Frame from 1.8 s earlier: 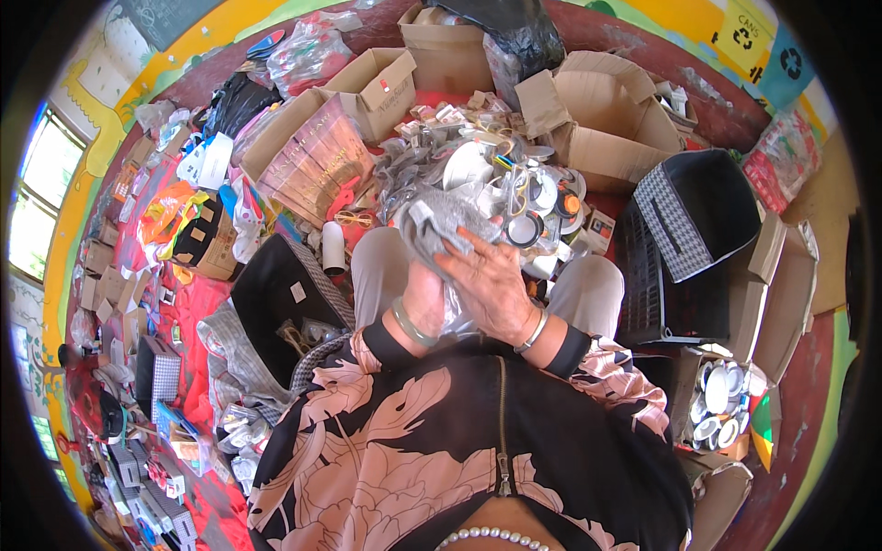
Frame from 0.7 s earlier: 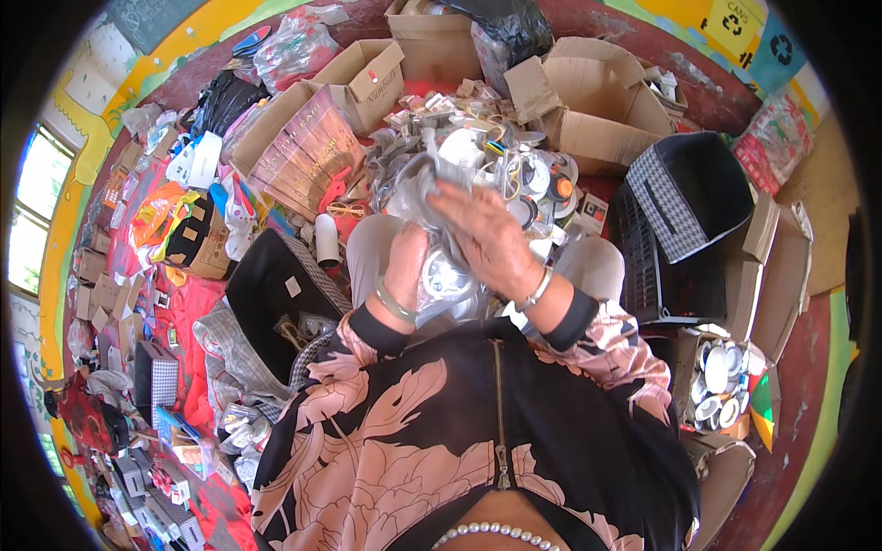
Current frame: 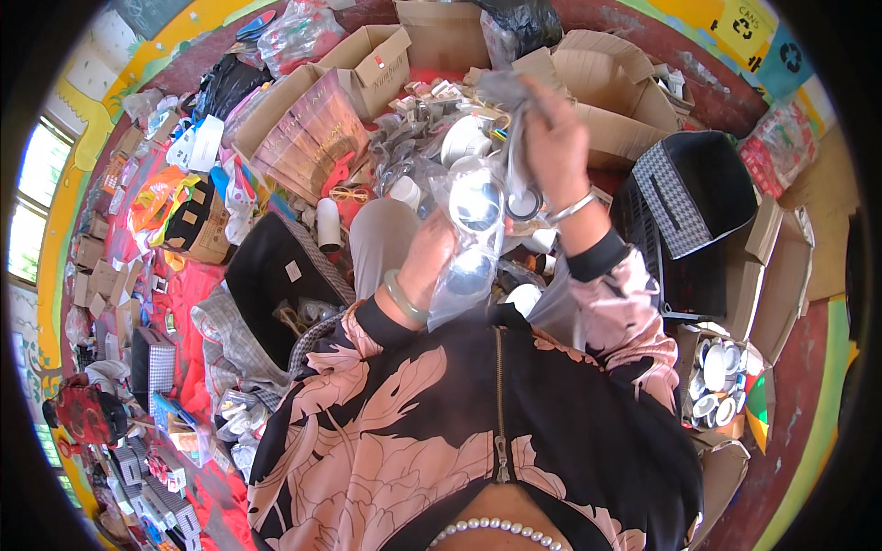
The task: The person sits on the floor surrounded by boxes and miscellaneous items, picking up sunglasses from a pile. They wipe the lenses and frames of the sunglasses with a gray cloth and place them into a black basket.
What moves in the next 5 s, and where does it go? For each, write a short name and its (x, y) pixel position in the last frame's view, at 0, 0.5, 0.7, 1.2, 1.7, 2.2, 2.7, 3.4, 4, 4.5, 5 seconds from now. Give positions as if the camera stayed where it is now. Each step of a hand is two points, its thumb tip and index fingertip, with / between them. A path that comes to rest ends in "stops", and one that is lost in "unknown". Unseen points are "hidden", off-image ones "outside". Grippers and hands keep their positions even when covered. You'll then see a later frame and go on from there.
gray cloth: (513, 124) (418, 237) (481, 248) (484, 209) (485, 217) (564, 183) (518, 230) (575, 224) (526, 220) (473, 249) (448, 214)
mirrored sunglasses in clear sleeve: (470, 237) (404, 179) (409, 194) (448, 219) (474, 282) (498, 239) (503, 228) (497, 230) (511, 224) (448, 192) (397, 186)
left hand: (475, 214)/(494, 207) (408, 176)/(429, 164) (410, 171)/(429, 162) (445, 192)/(466, 188) (500, 211)/(508, 188) (480, 196)/(499, 198) (486, 204)/(515, 200) (461, 196)/(494, 184) (497, 206)/(515, 189) (428, 179)/(457, 175) (379, 181)/(404, 165)
right hand: (534, 109)/(525, 79) (458, 276)/(428, 276) (521, 265)/(499, 268) (523, 242)/(494, 229) (486, 243)/(490, 187) (603, 171)/(573, 166) (501, 222)/(530, 178) (566, 215)/(553, 182) (522, 184)/(533, 166) (493, 258)/(464, 225) (485, 232)/(443, 195)

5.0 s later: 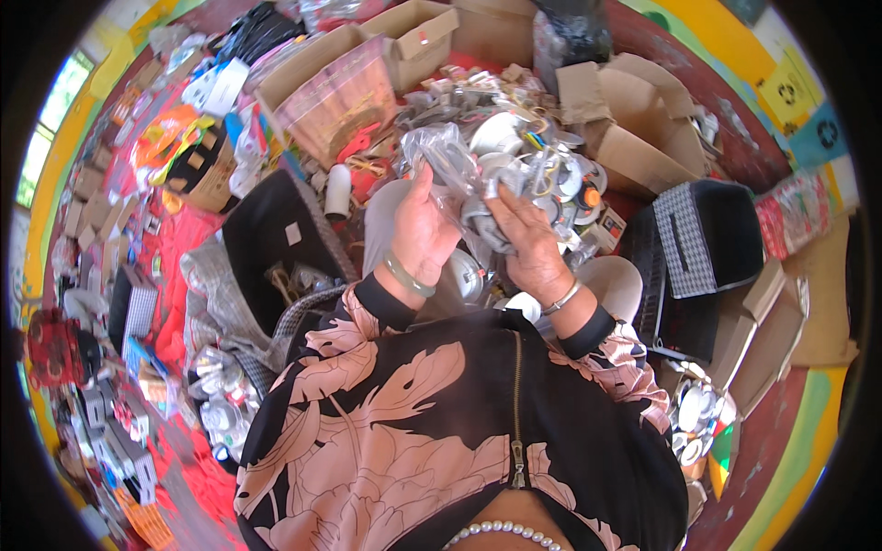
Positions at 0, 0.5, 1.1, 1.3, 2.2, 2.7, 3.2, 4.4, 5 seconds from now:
gray cloth: (488, 214) (546, 273) (526, 265) (523, 262) (524, 274) (523, 271) (536, 276) stops
mirrored sunglasses in clear sleeve: (444, 172) (272, 265) (308, 274) (308, 274) (308, 274) (308, 274) (308, 274) (355, 316) (362, 308)
black fabric basket with white label: (284, 251) (284, 251) (284, 251) (284, 251) (284, 251) (297, 281) stops
black fabric basket with checkered sides: (303, 317) (303, 317) (305, 329) (273, 335) (300, 386) (281, 407) stops
left hand: (424, 162)/(453, 152) (250, 254)/(248, 250) (343, 304)/(330, 296) (342, 299)/(337, 285) (341, 381)/(345, 370) (368, 334)/(368, 337) (319, 329)/(313, 328) (357, 340)/(349, 321) (376, 324)/(351, 304)
right hand: (519, 241)/(489, 194) (559, 260)/(547, 233) (530, 256)/(523, 242) (528, 257)/(520, 241) (529, 270)/(518, 255) (526, 269)/(517, 254) (541, 276)/(535, 261) (540, 284)/(533, 268) (542, 284)/(533, 267)

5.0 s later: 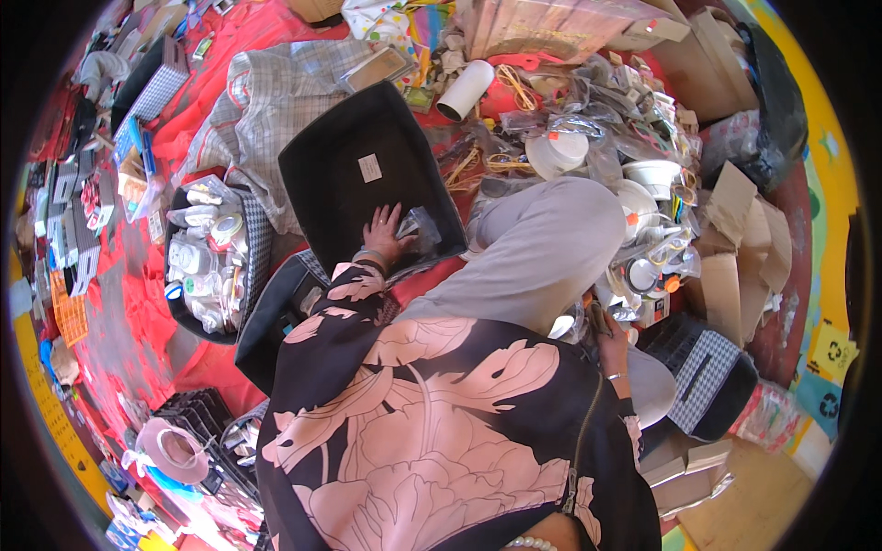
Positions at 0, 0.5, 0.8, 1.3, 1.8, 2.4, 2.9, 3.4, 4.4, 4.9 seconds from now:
gray cloth: (597, 321) (604, 341) (612, 353) (608, 341) (620, 339) (699, 384) (719, 376) (713, 367) (717, 377) (664, 361)
mirrored sunglasses in clear sleeve: (416, 230) (397, 247) stops
dark sunglasses in clear sleeve: hidden hidden hidden hidden (642, 234) (705, 289) (711, 347) (742, 327) (690, 358) (637, 352)
left hand: (413, 246)/(400, 210) (402, 159)/(399, 149) (648, 163)/(646, 155) (610, 249)/(613, 232) (638, 235)/(647, 231) (699, 289)/(712, 277) (691, 361)/(706, 351) (696, 331)/(711, 326) (680, 352)/(699, 347) (648, 360)/(658, 331)
right hand: (598, 331)/(600, 309) (607, 345)/(605, 323) (616, 352)/(608, 334) (612, 359)/(607, 342) (625, 353)/(620, 331) (694, 379)/(725, 377) (732, 368)/(757, 358) (690, 372)/(732, 365) (730, 388)/(736, 363) (683, 348)/(686, 345)

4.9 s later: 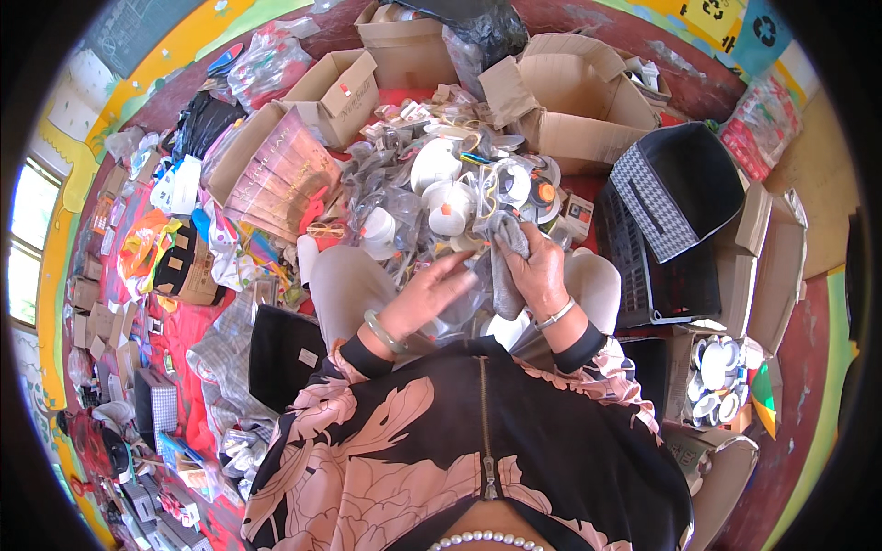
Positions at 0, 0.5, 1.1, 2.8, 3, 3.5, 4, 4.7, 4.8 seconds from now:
gray cloth: (507, 262) (537, 233) (408, 238) (503, 280) (506, 280) (525, 288) (527, 291) (499, 285) (500, 286)
dark sunglasses in clear sleeve: (464, 289) (474, 265) (431, 308) (323, 369) (356, 343) (363, 339) hidden hidden hidden
left hand: (471, 284)/(473, 256) (470, 291)/(464, 237) (406, 227)/(428, 217) (315, 363)/(319, 362) (352, 338)/(349, 343) (369, 340)/(363, 345) (313, 344)/(316, 346) (501, 208)/(478, 197) (492, 210)/(469, 197)
right hand: (500, 238)/(512, 229) (542, 199)/(543, 196) (435, 269)/(401, 235) (504, 260)/(502, 247) (509, 265)/(507, 255) (527, 268)/(526, 256) (526, 278)/(524, 268) (500, 301)/(489, 281) (503, 302)/(490, 283)

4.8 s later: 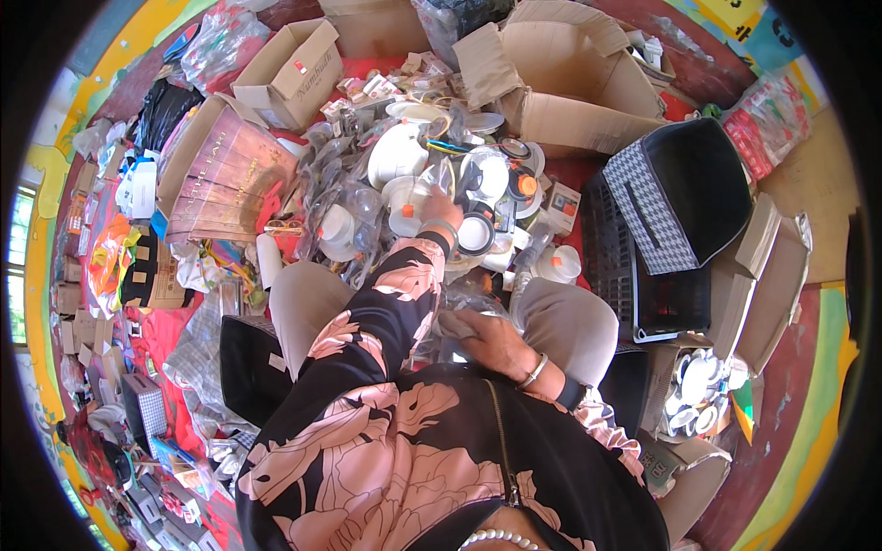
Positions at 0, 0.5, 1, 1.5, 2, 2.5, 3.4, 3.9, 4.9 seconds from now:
gray cloth: (462, 320) (460, 320) (375, 260) (355, 315) (342, 332) (448, 261) (433, 299) (436, 288) (327, 241)
yellow-framed sunglasses in clear sleeve: (442, 182) (365, 228) (391, 317) (384, 286) (346, 272) (406, 331) (401, 329) (396, 304) (363, 300)
left hand: (463, 206)/(436, 190) (367, 227)/(387, 213) (365, 283)/(390, 271) (356, 304)/(376, 286) (325, 304)/(347, 291) (391, 332)/(413, 304) (412, 320)/(438, 306) (382, 294)/(398, 256) (332, 269)/(362, 243)
right hand: (465, 339)/(451, 315) (461, 316)/(457, 294) (391, 291)/(380, 252) (395, 343)/(361, 326) (378, 368)/(338, 352) (456, 221)/(446, 202) (432, 255)/(444, 241) (468, 238)/(449, 216) (350, 290)/(332, 238)

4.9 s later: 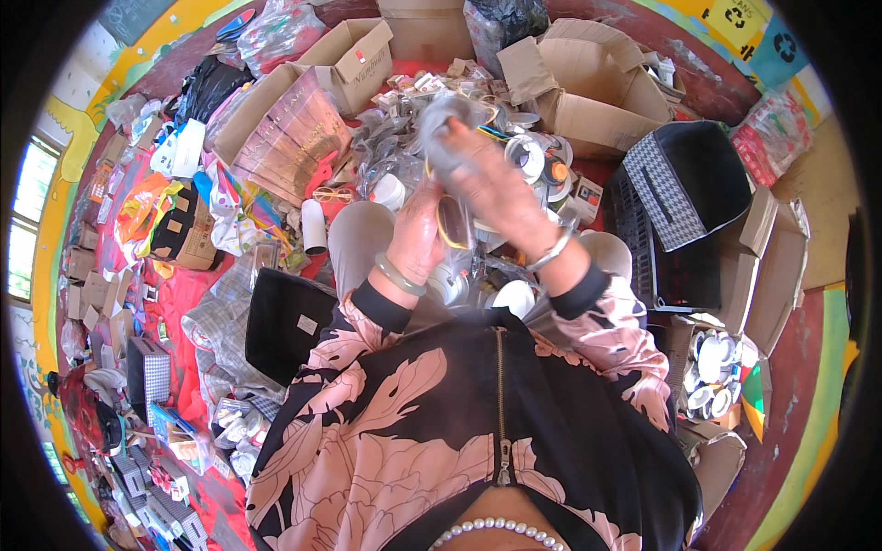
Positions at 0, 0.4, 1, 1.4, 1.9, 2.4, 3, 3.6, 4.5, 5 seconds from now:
gray cloth: (446, 135) (430, 256) (419, 190) (468, 241) (464, 263) (481, 268) (464, 230) (491, 260) (407, 210) (497, 254)
yellow-framed sunglasses in clear sleeve: (449, 207) (403, 185) (402, 177) (389, 183) (402, 179) (418, 190) (422, 170) (369, 167) (385, 174) (251, 316)
left hand: (429, 176)/(451, 165) (388, 173)/(411, 158) (408, 179)/(433, 165) (369, 169)/(387, 161) (379, 175)/(410, 152) (393, 180)/(420, 178) (384, 164)/(416, 156) (351, 153)/(387, 151) (355, 167)/(389, 153) (231, 313)/(244, 301)
right hand: (455, 178)/(452, 133) (452, 277)/(430, 258) (447, 233)/(424, 207) (491, 259)/(473, 247) (473, 203)/(455, 191) (469, 223)/(462, 215) (464, 229)/(472, 193) (505, 233)/(501, 222) (436, 249)/(401, 234) (509, 247)/(492, 217)

